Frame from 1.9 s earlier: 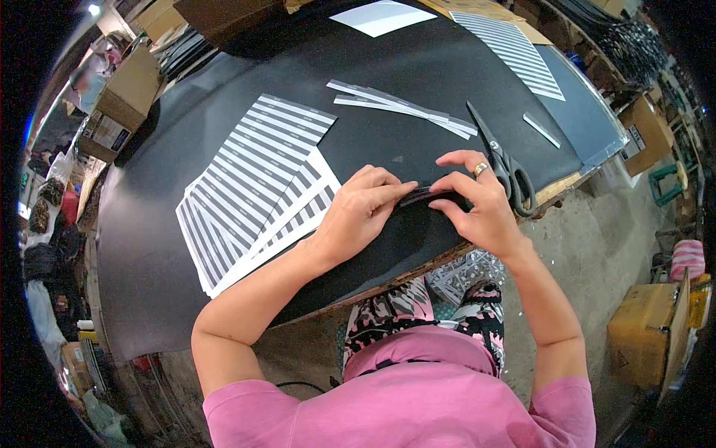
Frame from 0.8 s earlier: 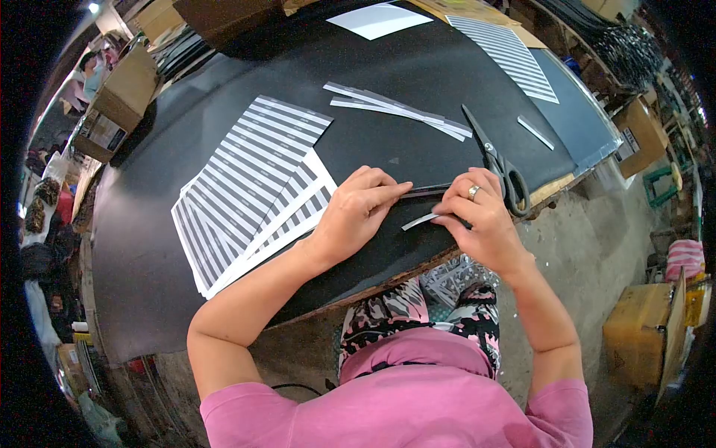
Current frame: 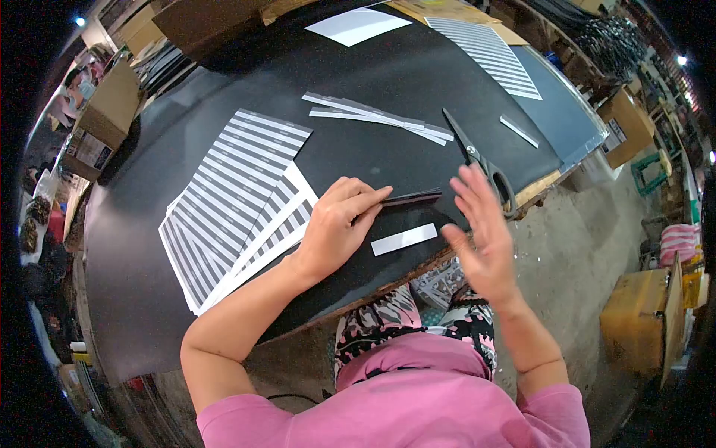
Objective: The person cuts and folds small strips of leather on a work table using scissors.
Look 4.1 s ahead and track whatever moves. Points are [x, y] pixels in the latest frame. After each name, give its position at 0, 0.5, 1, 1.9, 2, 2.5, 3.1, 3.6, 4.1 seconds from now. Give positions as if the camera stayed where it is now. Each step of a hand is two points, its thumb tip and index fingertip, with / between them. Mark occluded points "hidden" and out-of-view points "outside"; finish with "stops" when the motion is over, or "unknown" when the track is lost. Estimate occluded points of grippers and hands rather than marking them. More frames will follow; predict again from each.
single short grey-white strip: [404, 239] [404, 239] [404, 239] [400, 239] [401, 231] [399, 206] stops
right hand: [442, 234]/[459, 183] [447, 221]/[471, 151] [445, 220]/[459, 149] [425, 245]/[422, 231] [425, 243]/[420, 232] [419, 206]/[418, 201] [416, 203]/[420, 200] stops

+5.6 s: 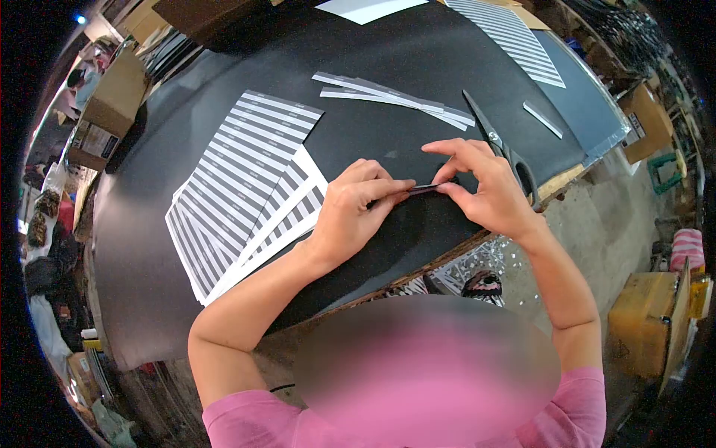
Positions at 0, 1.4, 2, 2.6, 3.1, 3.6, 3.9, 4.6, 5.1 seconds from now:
black-handled scissors: [500, 148] [520, 202] [495, 300] [491, 300] [490, 300] [492, 311] [491, 323] [519, 288] [566, 273]
bundle of short grey-white strips: [418, 188] [440, 236] [450, 269] [450, 277] [450, 277] [453, 287] [455, 304] [471, 318] [508, 276]
single short grey-white strip: [421, 192] [439, 240] [450, 272] [448, 280] [447, 280] [450, 290] [452, 305] hidden hidden
left hand: [399, 198]/[408, 184] [446, 232]/[442, 220] [459, 265]/[456, 254] [461, 273]/[459, 262] [462, 273]/[460, 263] [466, 285]/[463, 273] [468, 299]/[464, 286] [485, 319]/[486, 309] [506, 290]/[499, 244]
right hand: [449, 186]/[430, 149] [531, 241]/[543, 196] [478, 351]/[493, 308] [478, 346]/[486, 303] [474, 347]/[487, 303] [472, 358]/[488, 313] [470, 371]/[487, 330] [495, 325]/[514, 285] [519, 302]/[543, 271]

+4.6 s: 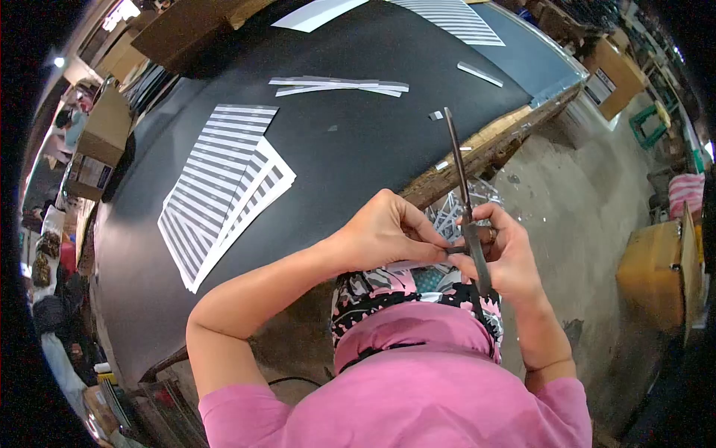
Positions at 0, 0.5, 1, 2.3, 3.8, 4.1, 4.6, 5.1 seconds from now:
black-handled scissors: [468, 218] [514, 195] [530, 205] [470, 266] [476, 293] [452, 190] [357, 116] [367, 117]
bundle of short grey-white strips: [425, 259] [455, 208] [466, 195] [420, 248] [422, 289] [374, 234] [344, 219] [341, 208]
left hand: [439, 257]/[440, 249] [448, 217]/[438, 180] [450, 191]/[464, 180] [437, 239]/[437, 249] [445, 291]/[442, 297] [395, 232]/[404, 242] [363, 200]/[378, 210] [352, 189]/[372, 194]
right hand: [452, 263]/[465, 220] [472, 233]/[494, 200] [483, 223]/[507, 204] [464, 311]/[473, 275] [466, 323]/[482, 305] [450, 225]/[467, 177] [378, 129]/[373, 108] [427, 124]/[427, 114]

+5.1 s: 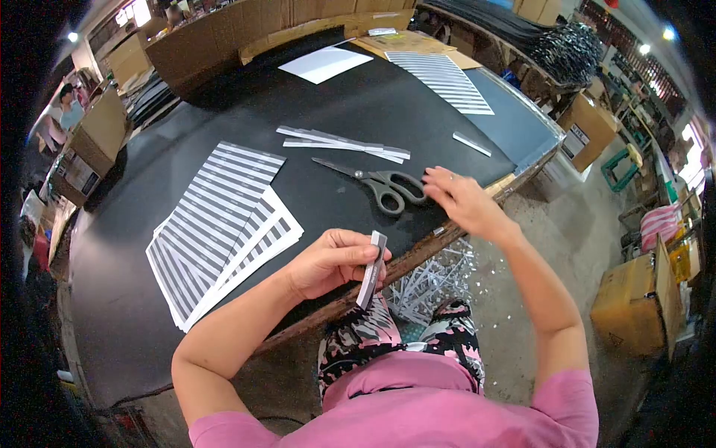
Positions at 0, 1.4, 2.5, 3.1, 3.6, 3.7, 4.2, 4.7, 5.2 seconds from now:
black-handled scissors: [371, 179] [371, 179] [371, 179] [371, 179] [371, 179] [373, 181] [378, 194] [384, 209] [384, 209]
bundle of short grey-white strips: [371, 270] [344, 223] [361, 204] [474, 143] stops
single short grey-white strip: hidden [370, 216] [440, 177] stops
bundle of long grey-white strips: [343, 143] [343, 143] [343, 143] [343, 143] [350, 147] [351, 148] [347, 149] [358, 142] [366, 148]
left hand: [371, 251]/[386, 256] [347, 208]/[350, 206] [345, 191]/[342, 196] [381, 136]/[369, 101] [349, 150]/[351, 131] [348, 153]/[348, 136] [345, 154]/[343, 142] [368, 145]/[367, 135] [366, 152]/[368, 139]
right hand: [429, 192]/[427, 182] [394, 230]/[394, 226] [463, 257]/[455, 241] [487, 148]/[482, 138] [419, 188]/[420, 164] [390, 210]/[395, 179] [394, 222]/[401, 195] [436, 189]/[441, 166] [444, 145]/[442, 122]

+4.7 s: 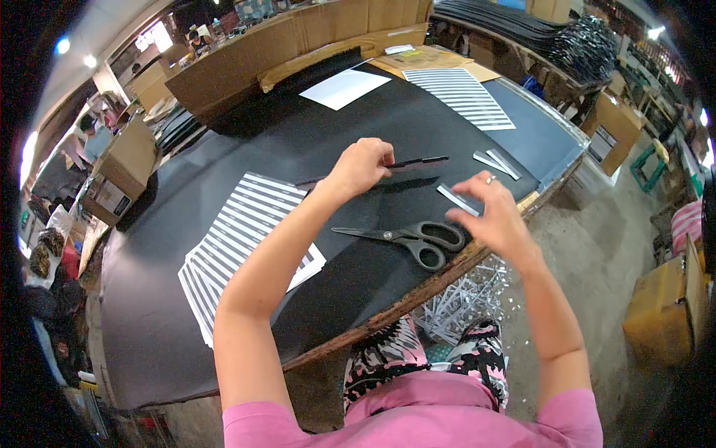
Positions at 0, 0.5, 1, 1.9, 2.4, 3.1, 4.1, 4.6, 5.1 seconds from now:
single short grey-white strip: [458, 200] [458, 200] [458, 200] [458, 200] [458, 200] [458, 200] [458, 200] [447, 217] [411, 186]
bundle of long grey-white strips: [378, 169] [387, 174] [379, 177] [369, 182] [368, 183] [376, 179] [387, 179] stops
left hand: [387, 172]/[385, 162] [386, 179]/[386, 166] [390, 179]/[390, 163] [387, 176]/[389, 167] [387, 177]/[390, 167] [370, 180]/[378, 169] [393, 177]/[397, 168] stops
right hand: [453, 216]/[458, 192] [462, 168]/[459, 144] [438, 165]/[431, 137] [421, 168]/[414, 146] [421, 170]/[415, 145] [417, 165]/[412, 164] [465, 206]/[473, 192] [463, 220]/[468, 212] [428, 180]/[427, 177]

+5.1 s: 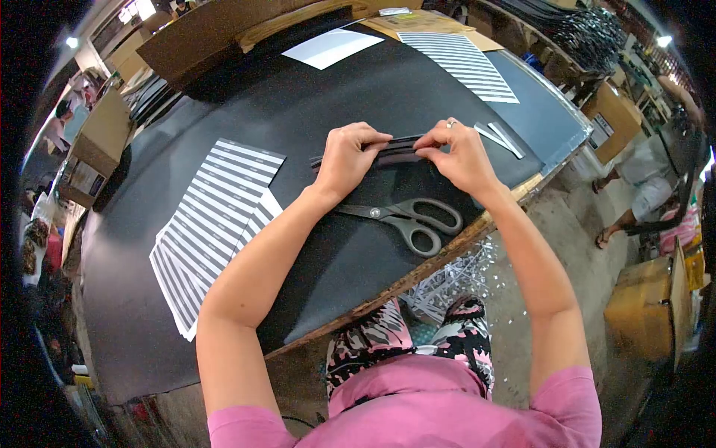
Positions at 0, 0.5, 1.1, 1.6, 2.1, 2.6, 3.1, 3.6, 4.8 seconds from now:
single short grey-white strip: [405, 157] [398, 145] [400, 145] [400, 146] [400, 146] [400, 145] [401, 143] [403, 144] [456, 193]
bundle of long grey-white strips: [373, 149] [370, 148] [370, 147] [370, 148] [371, 148] [371, 147] [373, 147] [373, 148] [438, 198]
left hand: [381, 144]/[387, 135] [381, 143]/[388, 134] [381, 145]/[390, 134] [381, 145]/[392, 134] [377, 147]/[392, 135] [378, 148]/[392, 137] [383, 147]/[393, 135] [383, 146]/[392, 136] [460, 189]/[453, 191]
right hand: [423, 151]/[422, 147] [415, 139]/[418, 133] [419, 143]/[418, 137] [418, 143]/[418, 137] [415, 144]/[420, 138] [414, 144]/[419, 138] [416, 143]/[421, 138] [422, 140]/[415, 105] [470, 225]/[463, 164]

